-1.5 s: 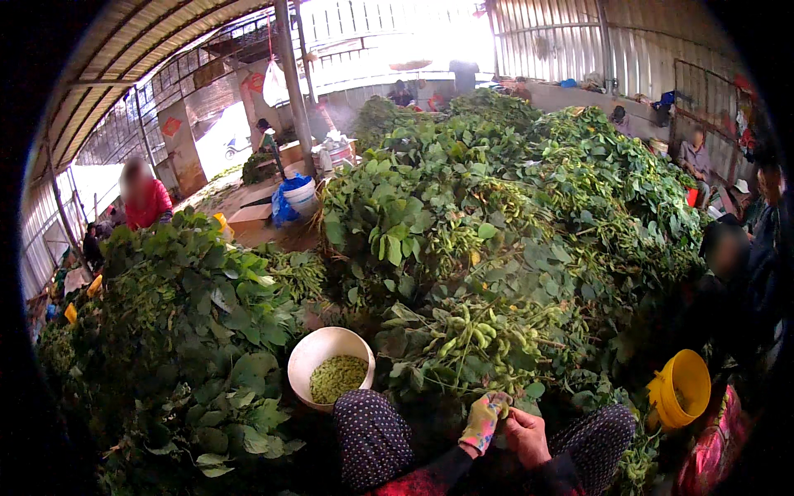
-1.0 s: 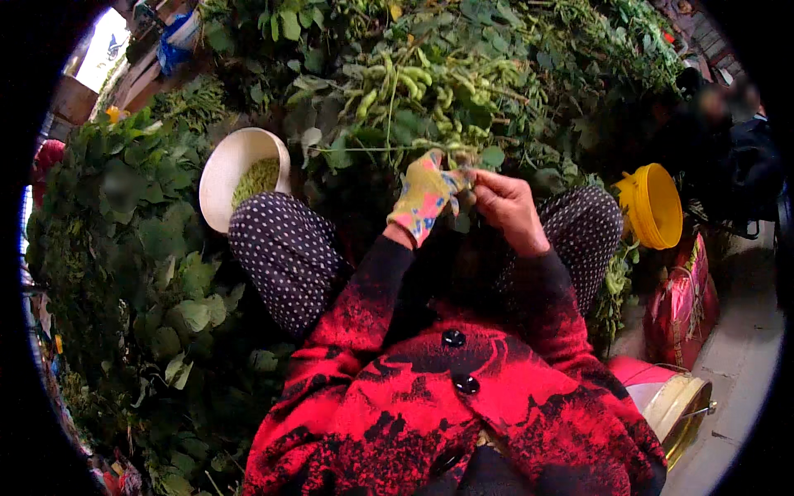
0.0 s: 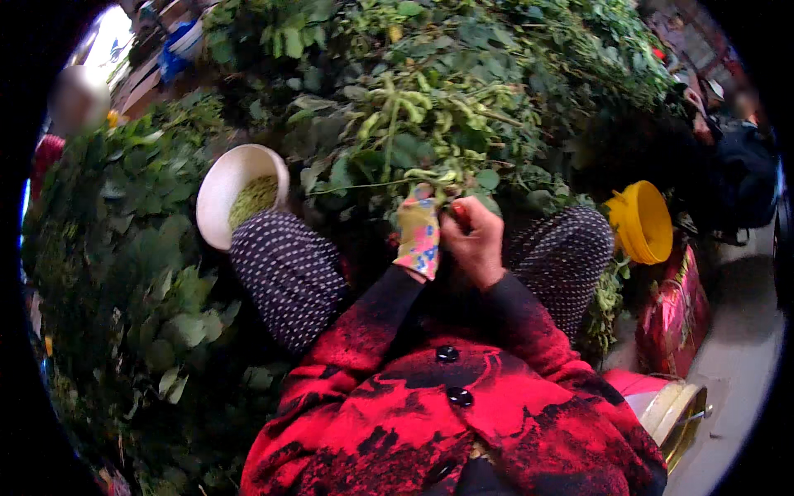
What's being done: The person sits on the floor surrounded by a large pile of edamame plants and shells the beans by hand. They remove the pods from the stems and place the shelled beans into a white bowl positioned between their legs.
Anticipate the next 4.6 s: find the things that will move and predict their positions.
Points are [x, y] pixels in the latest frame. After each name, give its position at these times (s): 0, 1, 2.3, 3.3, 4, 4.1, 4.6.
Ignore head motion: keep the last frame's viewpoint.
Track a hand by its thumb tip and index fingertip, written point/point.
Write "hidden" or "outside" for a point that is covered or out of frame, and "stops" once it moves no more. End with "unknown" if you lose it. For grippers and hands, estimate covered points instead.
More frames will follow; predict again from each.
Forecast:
left hand: [436, 196]/[446, 189] [455, 212]/[466, 207] [463, 198]/[472, 201] [458, 192]/[465, 198] [464, 214]/[467, 206] [463, 218]/[469, 209] [464, 222]/[468, 212]
right hand: [446, 217]/[456, 214] [470, 193]/[469, 182] [476, 207]/[478, 200] [473, 224]/[466, 223] [506, 195]/[496, 195] [500, 177]/[492, 172] [468, 183]/[472, 178]

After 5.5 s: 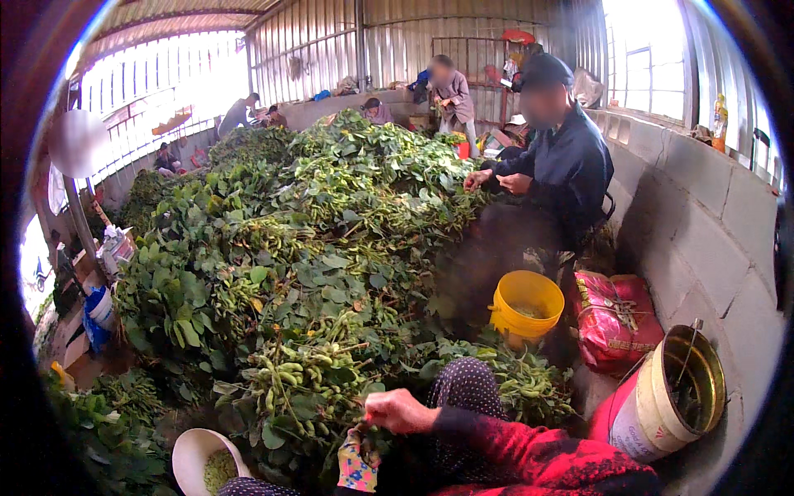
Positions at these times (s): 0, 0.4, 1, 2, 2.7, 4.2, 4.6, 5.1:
edamame stalk with pods and leaves: [304, 384] [301, 384] [295, 389] [294, 393] [303, 387] [284, 389] [277, 386] [285, 377]
left hand: [352, 431]/[370, 432] [367, 436]/[373, 428] [365, 430]/[370, 427] [369, 426]/[367, 432] [370, 432]/[371, 420] [314, 416]/[322, 407] [317, 408]/[324, 399] [280, 388]/[291, 385]
right hand: [371, 420]/[379, 414] [379, 437]/[379, 430] [385, 437]/[377, 430] [373, 439]/[364, 432] [393, 411]/[391, 407] [302, 351]/[304, 343] [303, 337]/[304, 332] [327, 335]/[327, 330]

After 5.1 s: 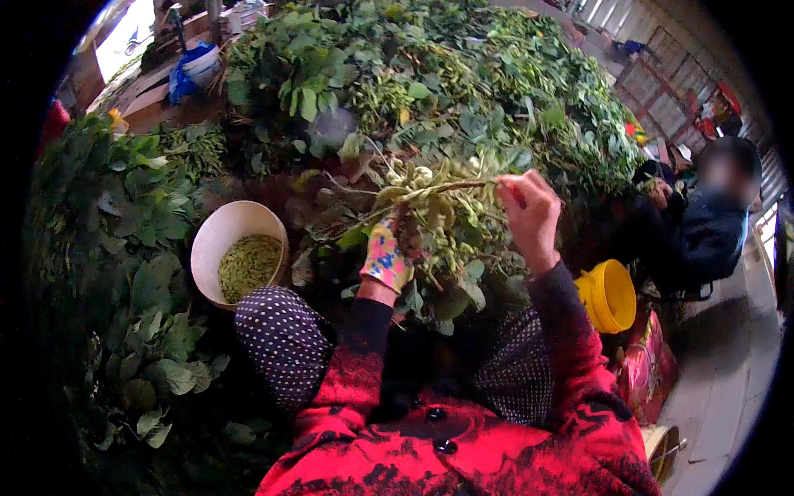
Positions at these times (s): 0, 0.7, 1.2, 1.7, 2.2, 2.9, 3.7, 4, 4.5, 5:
edamame stalk with pods and leaves: [416, 201] [409, 223] [417, 228] [411, 229] [420, 231] [430, 219] [434, 236] [429, 241] [419, 245] [418, 243]
left hand: [396, 208]/[408, 212] [458, 271]/[455, 268] [462, 261]/[458, 267] [456, 256]/[456, 262] [469, 257]/[458, 262] [428, 234]/[438, 236] [487, 269]/[494, 265] [490, 264]/[497, 263] [489, 261]/[488, 272] [495, 268]/[489, 283]
right hand: [500, 190]/[502, 186] [464, 267]/[470, 266] [469, 287]/[461, 286] [469, 286]/[461, 272] [470, 280]/[464, 266] [454, 237]/[449, 243] [508, 259]/[500, 268] [507, 276]/[500, 283] [497, 295]/[491, 285] [499, 291]/[491, 289]

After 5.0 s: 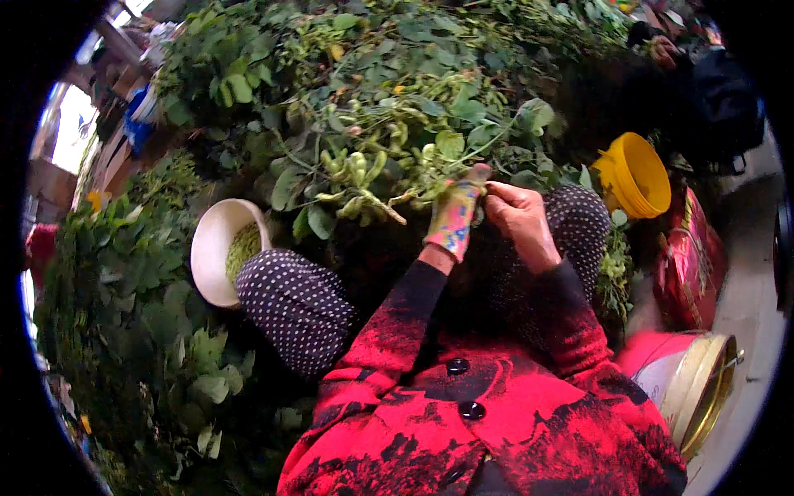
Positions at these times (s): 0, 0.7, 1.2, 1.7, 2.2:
edamame stalk with pods and leaves: [385, 171] [389, 166] [385, 163] [394, 164] [388, 154]
left hand: [481, 172]/[480, 190] [476, 182]/[471, 172] [459, 168]/[459, 172] [450, 207]/[457, 187] [469, 199]/[475, 188]
right hand: [491, 197]/[482, 196] [501, 179]/[494, 169] [500, 184]/[492, 175] [486, 190]/[490, 207] [490, 184]/[489, 195]

